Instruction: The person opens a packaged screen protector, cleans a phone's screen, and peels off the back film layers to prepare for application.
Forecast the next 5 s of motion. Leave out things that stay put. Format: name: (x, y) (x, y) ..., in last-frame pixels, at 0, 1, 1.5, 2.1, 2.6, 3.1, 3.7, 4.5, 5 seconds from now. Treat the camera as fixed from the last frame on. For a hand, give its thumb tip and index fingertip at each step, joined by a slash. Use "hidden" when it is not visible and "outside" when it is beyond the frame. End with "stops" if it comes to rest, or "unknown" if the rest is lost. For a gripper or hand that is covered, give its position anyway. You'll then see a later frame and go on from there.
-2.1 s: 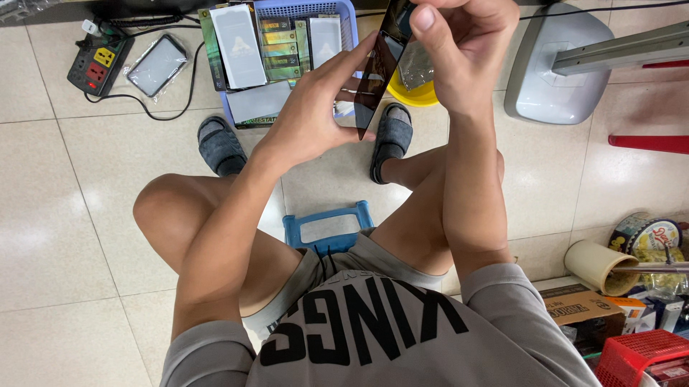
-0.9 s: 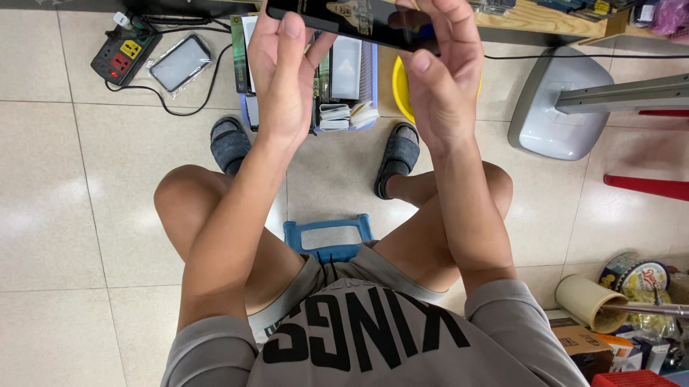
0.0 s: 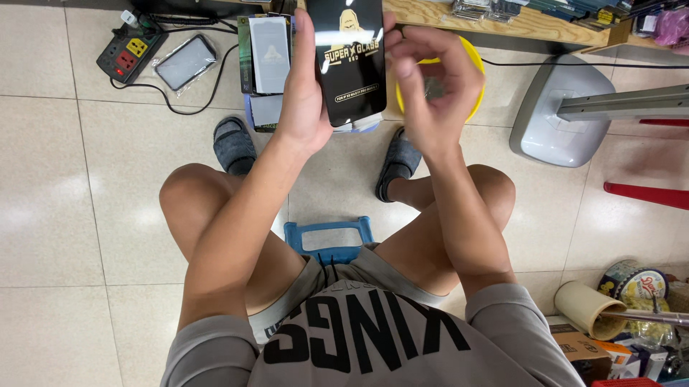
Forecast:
black Super Glass screen protector: (350, 54) (405, 90) (407, 98) (403, 103) (402, 107) (404, 107) (395, 97) (397, 93) (395, 86)
left hand: (298, 16)/(386, 18) (377, 58)/(431, 83) (382, 65)/(427, 94) (382, 62)/(432, 100) (383, 66)/(432, 107) (383, 65)/(430, 107) (371, 55)/(425, 94) (370, 55)/(424, 92) (392, 75)/(385, 76)
right hand: (401, 56)/(402, 37) (473, 20)/(443, 61) (422, 34)/(416, 47) (454, 42)/(460, 79) (446, 54)/(440, 72) (448, 51)/(446, 79) (428, 78)/(427, 52) (422, 64)/(420, 41) (412, 50)/(409, 41)

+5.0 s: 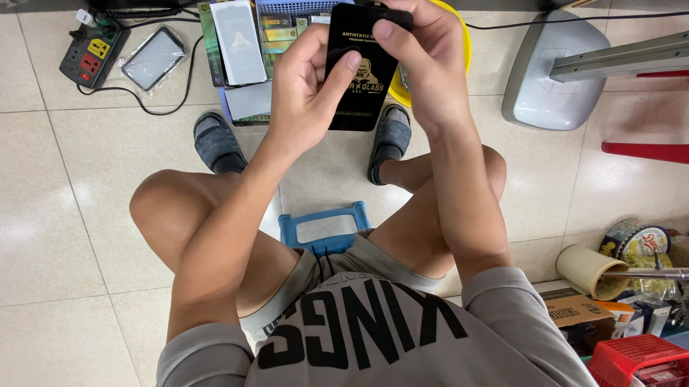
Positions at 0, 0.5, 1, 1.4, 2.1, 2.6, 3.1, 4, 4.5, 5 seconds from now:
black Super Glass screen protector: (364, 68) (369, 68) (367, 69) (362, 102) (374, 60) (385, 58) (394, 62) (371, 54) (355, 44) (362, 44)
left hand: (358, 56)/(351, 58) (364, 62)/(349, 67) (358, 57)/(359, 52) (363, 95)/(383, 73) (356, 64)/(355, 58) (364, 67)/(359, 76) (369, 75)/(367, 74) (388, 98)/(332, 3) (377, 60)/(305, 6) (360, 63)/(322, 14)
right hand: (379, 25)/(375, 14) (389, 21)/(400, 55) (435, 13)/(380, 18) (379, 79)/(344, 47) (358, 58)/(356, 52) (368, 55)/(361, 57) (379, 59)/(368, 67) (445, 75)/outside (390, 28)/(391, 9) (426, 9)/(414, 47)

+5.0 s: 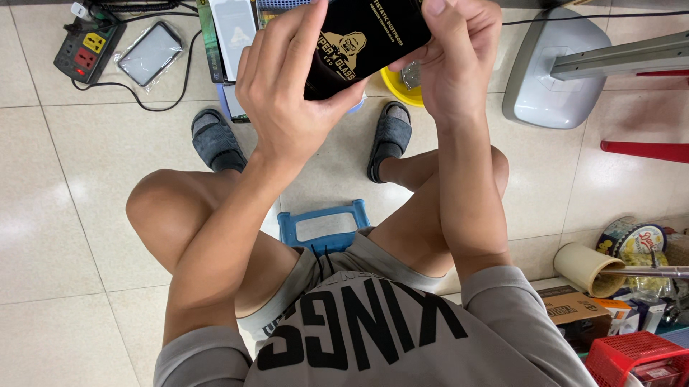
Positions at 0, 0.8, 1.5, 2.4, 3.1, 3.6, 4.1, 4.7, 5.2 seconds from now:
black Super Glass screen protector: (364, 38) (362, 40) (353, 37) (355, 41) (370, 52) (358, 41) (358, 70) (358, 75) (359, 77)
left hand: (361, 57)/(323, 6) (358, 55)/(322, 8) (354, 53)/(313, 6) (361, 55)/(312, 6) (371, 66)/(332, 22) (386, 77)/(321, 27) (342, 45)/(344, 25) (347, 48)/(345, 39) (337, 53)/(347, 43)
right hand: (429, 2)/(416, 41) (426, 3)/(414, 35) (396, 23)/(410, 19) (405, 13)/(402, 27) (431, 16)/(426, 45) (411, 10)/(410, 33) (361, 31)/(368, 45) (359, 41)/(364, 46) (358, 42)/(363, 50)

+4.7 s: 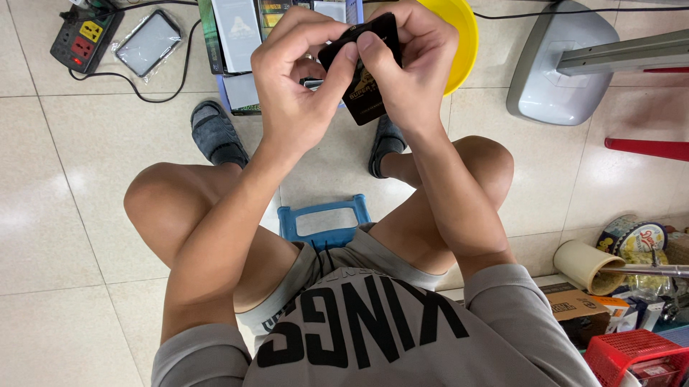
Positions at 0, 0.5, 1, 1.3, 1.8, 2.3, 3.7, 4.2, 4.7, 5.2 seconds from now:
black Super Glass screen protector: (365, 71) (366, 74) (360, 80) (359, 81) (358, 82) (355, 78) (358, 79) (367, 72) (364, 65) (343, 63)
left hand: (354, 43)/(353, 33) (344, 49)/(355, 38) (337, 39)/(337, 62) (334, 37)/(336, 61) (335, 37)/(335, 61) (333, 31)/(335, 55) (332, 35)/(337, 53) (342, 60)/(355, 33) (339, 46)/(346, 7) outside/(310, 17)
right hand: (366, 36)/(371, 41) (365, 37)/(370, 45) (353, 46)/(359, 53) (353, 47)/(359, 53) (352, 47)/(357, 54) (355, 42)/(356, 46) (358, 39)/(361, 52) (372, 25)/(385, 54) (381, 11)/(396, 52) (357, 25)/(366, 57)

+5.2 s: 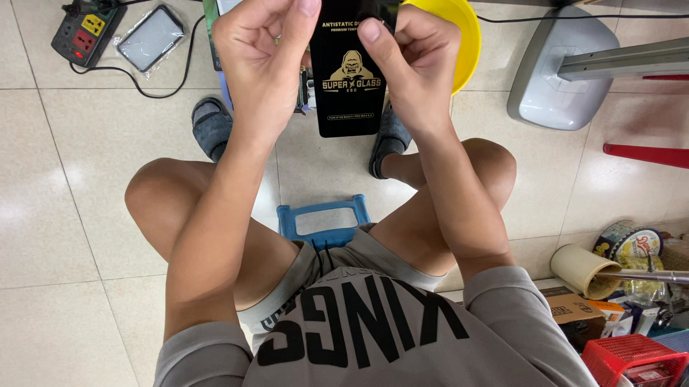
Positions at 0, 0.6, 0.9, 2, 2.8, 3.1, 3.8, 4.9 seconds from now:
black Super Glass screen protector: (352, 62) (359, 67) (363, 67) (433, 19) (433, 19) (438, 16) (439, 14) (406, 17)
white translucent sleeve: (238, 89) (238, 89) (238, 89) (265, 92) (287, 104) (365, 94) (398, 111) (462, 181)
left hand: outside/(321, 15) (339, 10)/(312, 63) (324, 8)/(304, 70) (280, 117)/(291, 99) (288, 93)/(287, 85) (351, 59)/(340, 84) (373, 76)/(350, 98) (390, 79)/(356, 107)
right hand: (367, 25)/(374, 56) (390, 3)/(406, 53) outside/(425, 57) outside/(494, 14) outside outside outside/(488, 4) outside/(437, 2)

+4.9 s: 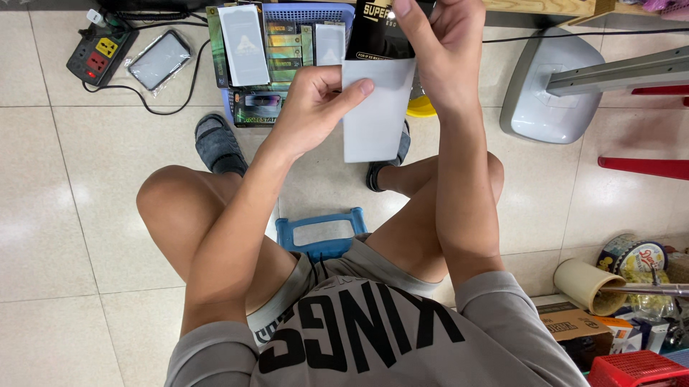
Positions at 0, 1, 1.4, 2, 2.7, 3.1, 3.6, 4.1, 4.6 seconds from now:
black Super Glass screen protector: (382, 27) (366, 42) hidden hidden hidden hidden hidden hidden hidden
white translucent sleeve: (376, 110) (325, 109) (283, 117) (266, 107) (290, 29) (315, 55) (294, 35) stops
left hand: (372, 84)/(341, 110) (354, 71)/(315, 97) (350, 71)/(351, 84) (341, 59)/(344, 50) (250, 21)/(255, 23) (249, 31)/(253, 16) (260, 35)/(264, 24) (273, 48)/(274, 38) (299, 68)/(296, 41)
right hand: outside/(409, 13) (410, 7)/(385, 19) (381, 42)/(363, 59) (364, 23)/(371, 57) outside (350, 75)/(353, 68) (348, 75)/(350, 70) (295, 68)/(312, 69) (267, 62)/(285, 73)

